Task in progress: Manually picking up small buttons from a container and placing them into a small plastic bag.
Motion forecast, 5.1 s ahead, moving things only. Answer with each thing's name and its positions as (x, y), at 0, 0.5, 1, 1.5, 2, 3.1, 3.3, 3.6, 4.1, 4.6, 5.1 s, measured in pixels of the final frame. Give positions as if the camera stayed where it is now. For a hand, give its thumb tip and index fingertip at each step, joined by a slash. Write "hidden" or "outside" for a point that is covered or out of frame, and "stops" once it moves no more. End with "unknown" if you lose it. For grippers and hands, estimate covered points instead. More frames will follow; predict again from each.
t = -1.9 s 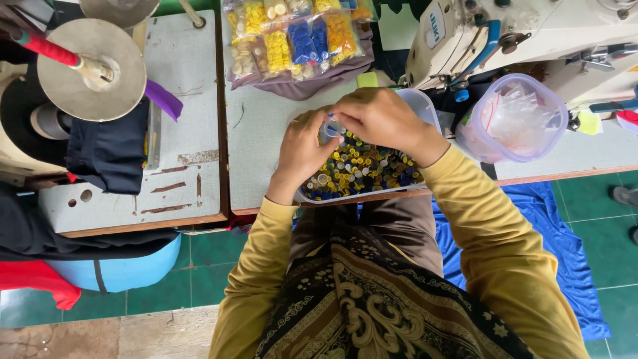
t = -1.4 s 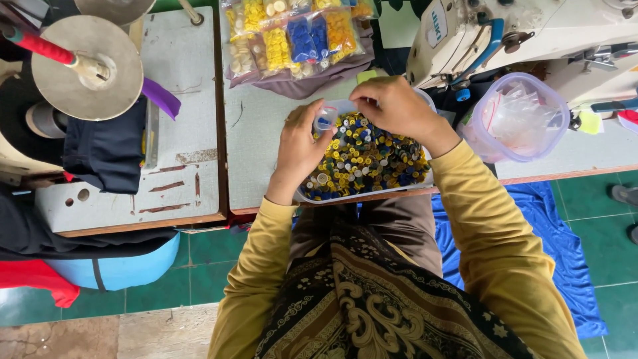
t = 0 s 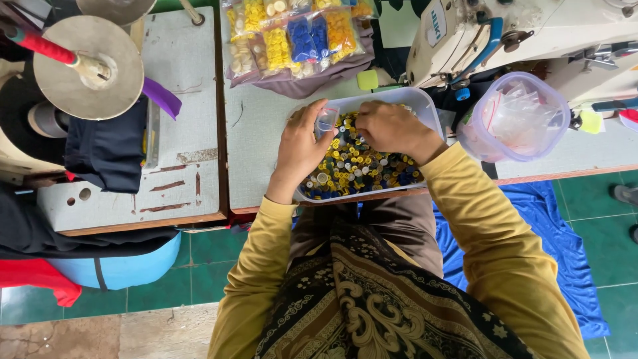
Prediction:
small clear plastic bag: (327, 120) (331, 123) (331, 123) (324, 118) (324, 118) (328, 120) (328, 120) (327, 120) (323, 120) (315, 113) (318, 113)
left hand: (335, 129)/(326, 101) (337, 132)/(330, 104) (337, 133)/(332, 104) (332, 128)/(324, 99) (332, 128)/(324, 99) (332, 131)/(327, 102) (334, 131)/(329, 102) (333, 131)/(329, 101) (332, 128)/(324, 99) (321, 119)/(312, 92) (324, 122)/(316, 94)
right hand: (362, 130)/(360, 130) (353, 115)/(349, 114) (375, 112)/(369, 115) (368, 124)/(357, 121) (358, 132)/(350, 129) (365, 120)/(360, 114) (364, 127)/(358, 124) (363, 126)/(362, 127) (334, 109)/(325, 106) (329, 150)/(325, 149) (359, 122)/(352, 126)

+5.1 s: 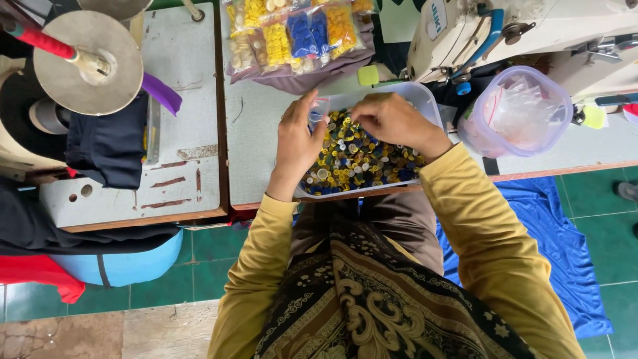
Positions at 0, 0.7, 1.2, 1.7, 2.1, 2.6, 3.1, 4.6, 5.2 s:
right hand: (359, 118)/(352, 122) (359, 121)/(347, 126) (348, 142)/(349, 138) (349, 107)/(345, 106) (345, 98)/(339, 93) (342, 133)/(337, 134) (347, 127)/(349, 128) (368, 109)/(360, 108) (364, 120)/(358, 115)

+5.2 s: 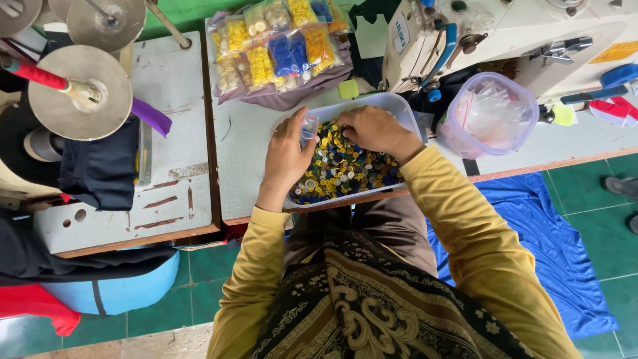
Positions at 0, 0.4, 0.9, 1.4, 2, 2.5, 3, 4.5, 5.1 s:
left hand: (316, 139)/(305, 109) (316, 138)/(306, 108) (316, 137)/(306, 108) (321, 142)/(311, 110) (319, 141)/(311, 111) (324, 144)/(316, 120) (323, 145)/(314, 119) (324, 144)/(315, 121) (321, 143)/(310, 112)
right hand: (346, 132)/(341, 127) (354, 125)/(354, 125) (358, 136)/(357, 138) (326, 123)/(321, 128) (360, 130)/(355, 126) (356, 131)/(351, 129) (358, 131)/(353, 128) (324, 135)/(318, 139) (333, 147)/(331, 148)

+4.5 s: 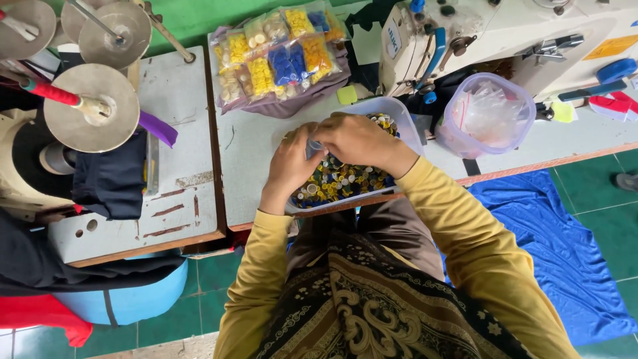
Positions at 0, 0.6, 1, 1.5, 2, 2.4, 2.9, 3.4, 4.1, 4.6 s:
right hand: (323, 140)/(318, 144) (334, 152)/(332, 153) (331, 124)/(328, 131) (367, 156)/(365, 158) (361, 159)/(363, 161) (357, 142)/(361, 144) (329, 128)/(321, 130) (340, 155)/(338, 156) (340, 149)/(333, 149) (330, 152)/(338, 151)

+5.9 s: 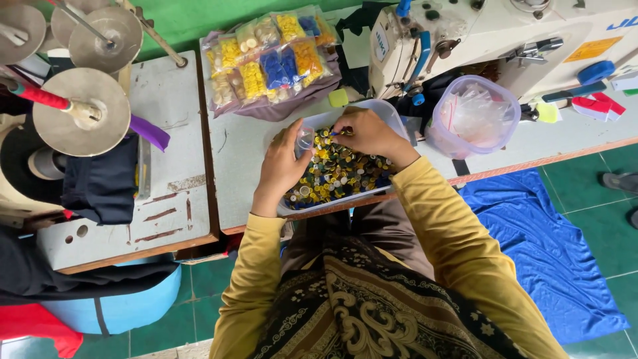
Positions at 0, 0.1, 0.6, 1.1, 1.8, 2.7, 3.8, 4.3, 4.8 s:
right hand: (333, 139)/(335, 133) (333, 139)/(334, 133) (338, 142)/(338, 144) (316, 134)/(317, 138) (311, 129)/(303, 133) (340, 142)/(338, 146) (363, 139)/(359, 130) (333, 138)/(324, 124) (379, 140)/(384, 136)

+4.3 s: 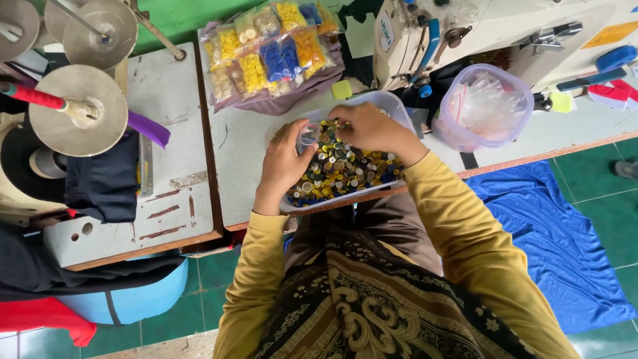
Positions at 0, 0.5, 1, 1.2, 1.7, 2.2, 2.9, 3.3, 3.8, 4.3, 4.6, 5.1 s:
right hand: (338, 134)/(328, 119) (385, 134)/(390, 129) (342, 126)/(339, 131) (337, 136)/(337, 137) (350, 129)/(350, 133) (318, 125)/(311, 128) (364, 113)/(356, 120) (382, 126)/(384, 127) (372, 122)/(370, 124) (375, 119)/(378, 122) (370, 118)/(377, 124) (356, 142)/(357, 135)

